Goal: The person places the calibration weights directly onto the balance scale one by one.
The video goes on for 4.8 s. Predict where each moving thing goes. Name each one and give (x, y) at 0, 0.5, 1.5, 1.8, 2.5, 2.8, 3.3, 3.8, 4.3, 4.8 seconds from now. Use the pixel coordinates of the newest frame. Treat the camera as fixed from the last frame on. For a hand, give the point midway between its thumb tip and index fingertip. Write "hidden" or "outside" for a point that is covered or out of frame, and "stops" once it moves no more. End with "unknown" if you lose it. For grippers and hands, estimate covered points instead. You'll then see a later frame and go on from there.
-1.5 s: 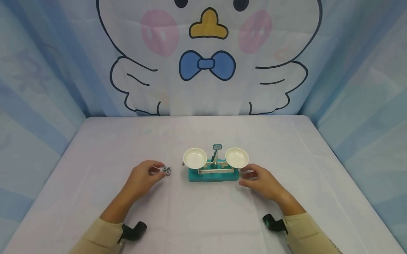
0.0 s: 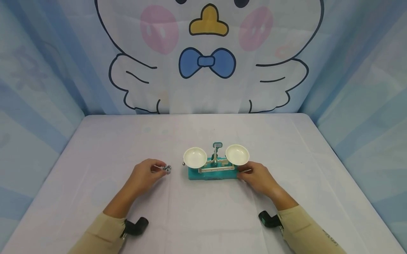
medium silver calibration weight: (165, 168) (165, 168) (166, 168) (167, 168) (169, 168) (172, 166) (178, 158) (189, 152) (195, 150) (197, 151)
left hand: (167, 169) (166, 170) (170, 172) (171, 174) (171, 169) (174, 166) (181, 158) (192, 152) (197, 150) (200, 151)

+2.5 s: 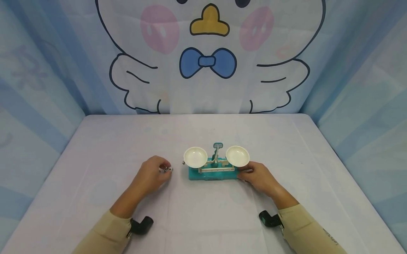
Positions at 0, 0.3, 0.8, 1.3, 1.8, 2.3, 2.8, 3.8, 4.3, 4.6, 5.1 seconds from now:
medium silver calibration weight: (169, 169) (172, 166) (179, 158) (189, 152) (195, 151) (197, 151) (198, 154) stops
left hand: (172, 169) (174, 166) (181, 158) (192, 153) (197, 151) (200, 152) (201, 153) (185, 150) (173, 156) (168, 160) (166, 163)

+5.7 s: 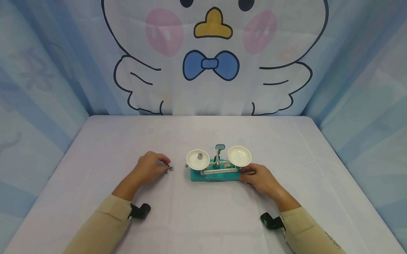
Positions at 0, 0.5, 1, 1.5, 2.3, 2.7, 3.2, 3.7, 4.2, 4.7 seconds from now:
medium silver calibration weight: (168, 167) (168, 165) (169, 163) (173, 156) (191, 153) (194, 153) stops
left hand: (171, 165) (171, 164) (170, 163) (177, 156) (194, 153) (197, 154) (198, 155) (198, 154) (187, 151) (178, 157)

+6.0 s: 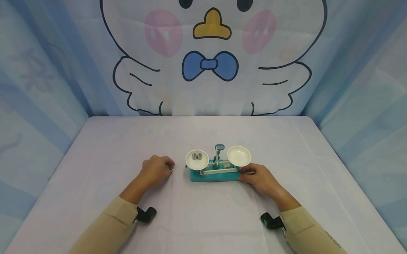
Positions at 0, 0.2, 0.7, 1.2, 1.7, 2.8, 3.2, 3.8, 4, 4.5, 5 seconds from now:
small silver calibration weight: (171, 168) (172, 168) (173, 162) (183, 161) (197, 162) (202, 161) stops
left hand: (174, 167) (174, 167) (177, 162) (187, 160) (199, 163) (205, 162) (205, 160) (196, 155) (188, 156) (174, 162) (169, 168)

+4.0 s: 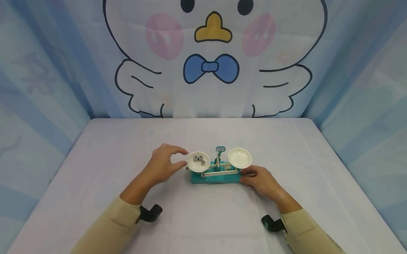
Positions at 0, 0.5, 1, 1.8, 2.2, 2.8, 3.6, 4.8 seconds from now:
tiny silver calibration weight: hidden (168, 175) (168, 174) (168, 172) (169, 171) (176, 162) (194, 162) (195, 160)
left hand: (189, 158) (175, 164) (170, 169) (171, 172) (170, 172) (178, 163) (196, 162) (197, 161)

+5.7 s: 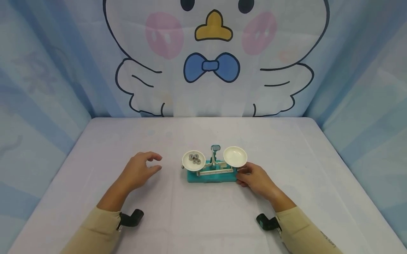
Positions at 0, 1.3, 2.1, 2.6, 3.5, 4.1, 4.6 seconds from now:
large silver calibration weight: hidden (151, 168) (165, 157) (181, 155) (217, 147) (233, 150) (236, 151)
left hand: (163, 163) (155, 168) (169, 157) (185, 156) (222, 148) (236, 150) (240, 153)

